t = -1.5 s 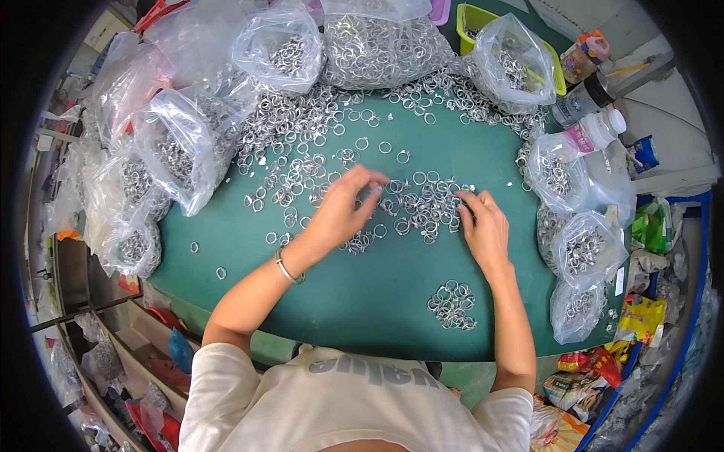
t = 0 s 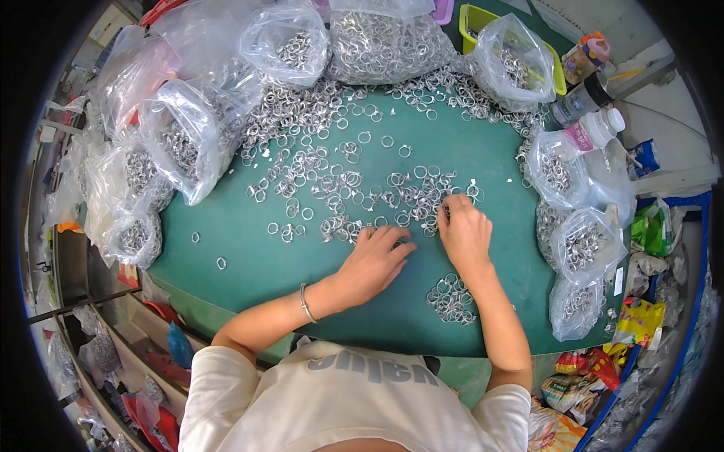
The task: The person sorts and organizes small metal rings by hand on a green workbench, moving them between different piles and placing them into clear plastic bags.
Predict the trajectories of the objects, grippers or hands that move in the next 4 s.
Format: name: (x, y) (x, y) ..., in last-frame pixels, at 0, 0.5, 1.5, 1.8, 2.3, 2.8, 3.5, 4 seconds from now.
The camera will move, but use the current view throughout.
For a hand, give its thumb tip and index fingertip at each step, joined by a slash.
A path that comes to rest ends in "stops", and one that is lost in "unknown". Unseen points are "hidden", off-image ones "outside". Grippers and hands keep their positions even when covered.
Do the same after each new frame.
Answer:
handful of silver rings: hidden (453, 210) (467, 254) hidden hidden hidden hidden hidden
left hand: (398, 258)/(413, 243) (420, 196)/(421, 193) (426, 214)/(433, 186) (426, 230)/(442, 209) (404, 255)/(423, 230) (414, 247)/(431, 232) (419, 243)/(438, 223) (441, 251)/(456, 235)
right hand: (443, 207)/(449, 211) (446, 207)/(448, 204) (478, 235)/(461, 228) (581, 236)/(570, 224) (458, 231)/(462, 202) (469, 219)/(476, 203) (474, 244)/(478, 225) (493, 237)/(498, 215)

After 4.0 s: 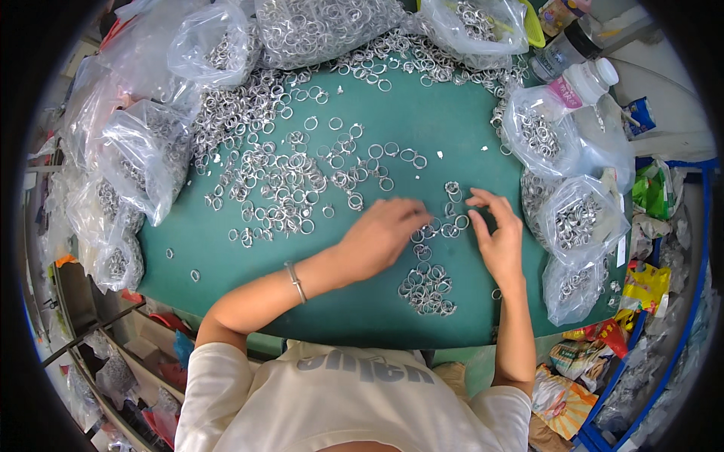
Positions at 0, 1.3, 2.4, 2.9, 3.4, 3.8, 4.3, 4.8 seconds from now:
silver metal ring: hidden hidden hidden hidden hidden (401, 234) (271, 298) (228, 276)
left hand: (412, 237)/(427, 217) (386, 232)/(397, 212) (418, 238)/(422, 224) (420, 224)/(432, 205) (344, 270)/(358, 264) (237, 283)/(234, 269) (209, 274)/(208, 269) (179, 231)/(173, 219)
right hand: (472, 216)/(474, 190) (504, 216)/(512, 213) (477, 232)/(480, 230) (467, 238)/(463, 239) (429, 251)/(434, 237) (428, 232)/(430, 230) (302, 289)/(302, 286) (251, 269)/(251, 265)

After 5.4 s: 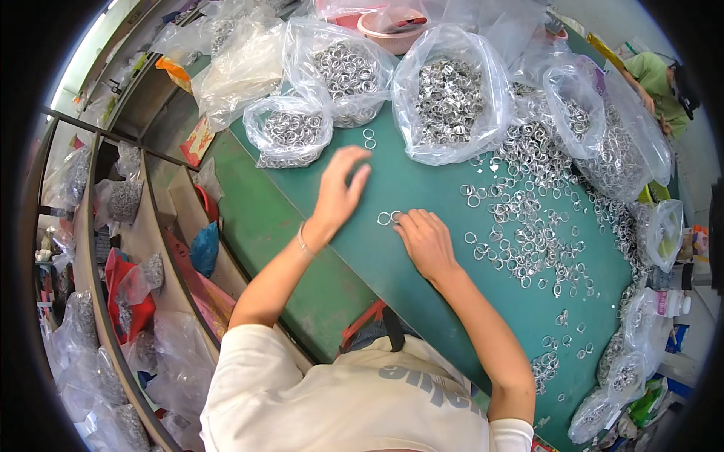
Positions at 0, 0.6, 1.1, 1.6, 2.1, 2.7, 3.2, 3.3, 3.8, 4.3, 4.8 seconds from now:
silver metal ring: (396, 216) (353, 185) stops
silver metal ring: hidden hidden hidden hidden hidden hidden hidden hidden hidden (413, 218) (357, 218)
left hand: (367, 173)/(370, 155) (397, 220)/(407, 209) (516, 287)/(534, 278) (536, 319)/(545, 310) (553, 305)/(561, 315) (551, 305)/(559, 312) (548, 312)/(554, 321) (547, 308)/(550, 312) (561, 303)/(560, 310) (410, 219)/(408, 217) (352, 212)/(350, 207)
right hand: (398, 230)/(401, 221) (509, 342)/(507, 337) (556, 306)/(557, 306) (569, 299)/(576, 293) (554, 326)/(558, 309) (567, 338)/(570, 321) (551, 333)/(562, 316) (567, 318)/(575, 304) (563, 318)/(571, 310) (539, 352)/(545, 340) (542, 323)/(548, 313)

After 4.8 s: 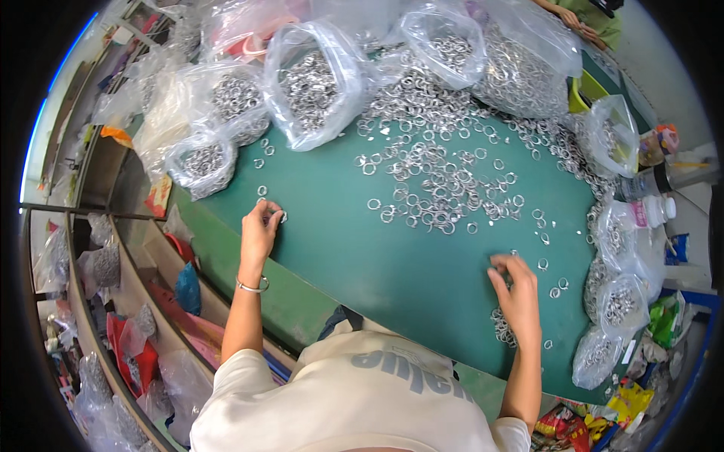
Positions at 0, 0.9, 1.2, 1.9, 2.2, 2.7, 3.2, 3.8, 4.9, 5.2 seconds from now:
interlocked silver rings: hidden (516, 260) (516, 260) (516, 260) (512, 257) (506, 257) (512, 263) (525, 283) (528, 301) (530, 295)
left hand: (277, 212)/(274, 209) (464, 234)/(474, 216) (492, 214)/(498, 199) (497, 263)/(508, 249) (504, 266)/(512, 251) (499, 263)/(504, 252) (503, 262)/(509, 255) (517, 278)/(516, 285) (520, 291)/(512, 300) (518, 286)/(509, 294)
right hand: (491, 272)/(496, 261) (533, 281)/(538, 273) (540, 276)/(546, 266) (512, 275)/(521, 268) (529, 278)/(528, 275) (507, 267)/(514, 258) (521, 273)/(525, 272) (518, 289)/(525, 274) (537, 297)/(517, 306) (522, 296)/(523, 294)

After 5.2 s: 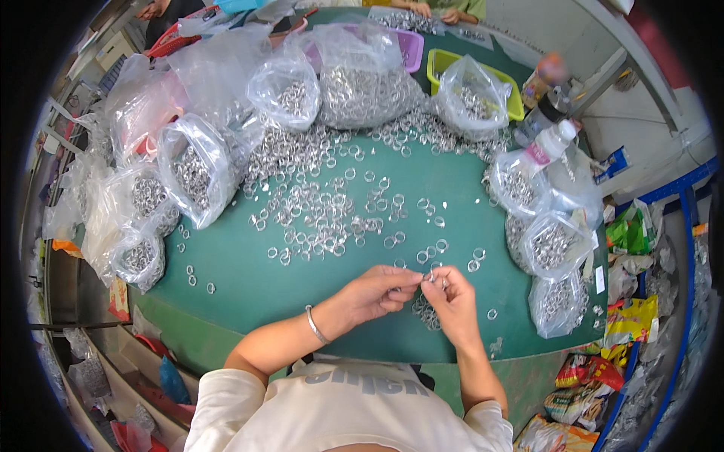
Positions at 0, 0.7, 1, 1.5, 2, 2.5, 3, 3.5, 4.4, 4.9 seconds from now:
handful of silver rings: hidden hidden (370, 267) (396, 266) (407, 271) (417, 276) (405, 276) (378, 289) (394, 301) (394, 314)
left hand: (418, 273)/(412, 284) (370, 241)/(378, 241) (379, 256)/(389, 251) (400, 270)/(403, 258) (424, 246)/(440, 240) (432, 262)/(443, 266) (412, 259)/(426, 261) (392, 286)/(402, 288) (387, 273)/(414, 278) (404, 298)/(420, 291)
right hand: (425, 281)/(426, 278) (434, 30)/(435, 30) (484, 161)/(476, 156) (471, 278)/(478, 264) (482, 277)/(482, 262) (484, 280)/(484, 276) (459, 279)/(466, 265) (470, 287)/(477, 273) (408, 298)/(407, 285) (423, 296)/(420, 291)

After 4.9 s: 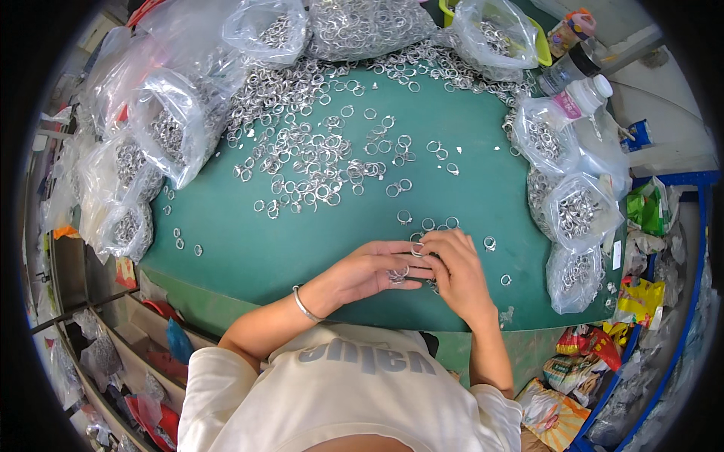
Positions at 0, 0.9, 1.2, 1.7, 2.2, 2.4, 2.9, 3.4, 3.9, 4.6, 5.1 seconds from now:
silver metal ring: (176, 233) (176, 233) (176, 233) (176, 233) (190, 225) (189, 196) (180, 193) hidden hidden hidden hidden
silver metal ring: (197, 250) (197, 250) (197, 250) (197, 250) (197, 250) (197, 250) (197, 250) (197, 250) (205, 229) hidden hidden
handful of silver rings: (397, 275) (361, 237) (221, 262) (190, 263) (180, 252) (173, 223) (183, 226) (177, 246) (175, 241) (212, 233) (204, 241)
left hand: (409, 258)/(428, 249) (372, 226)/(381, 221) (219, 257)/(219, 238) (198, 253)/(193, 247) (189, 243)/(182, 235) (184, 216)/(175, 210) (193, 222)/(185, 213) (187, 239)/(180, 228) (183, 231)/(185, 221) (220, 225)/(217, 210) (315, 219)/(305, 182)
right hand: (431, 255)/(428, 250) (449, 258)/(447, 240) (336, 260)/(326, 244) (202, 217)/(194, 207) (203, 226)/(195, 216) (202, 199)/(194, 182) (197, 191)/(188, 185) (209, 238)/(198, 228) (225, 234)/(217, 224) (249, 228)/(240, 217) (426, 228)/(433, 197)

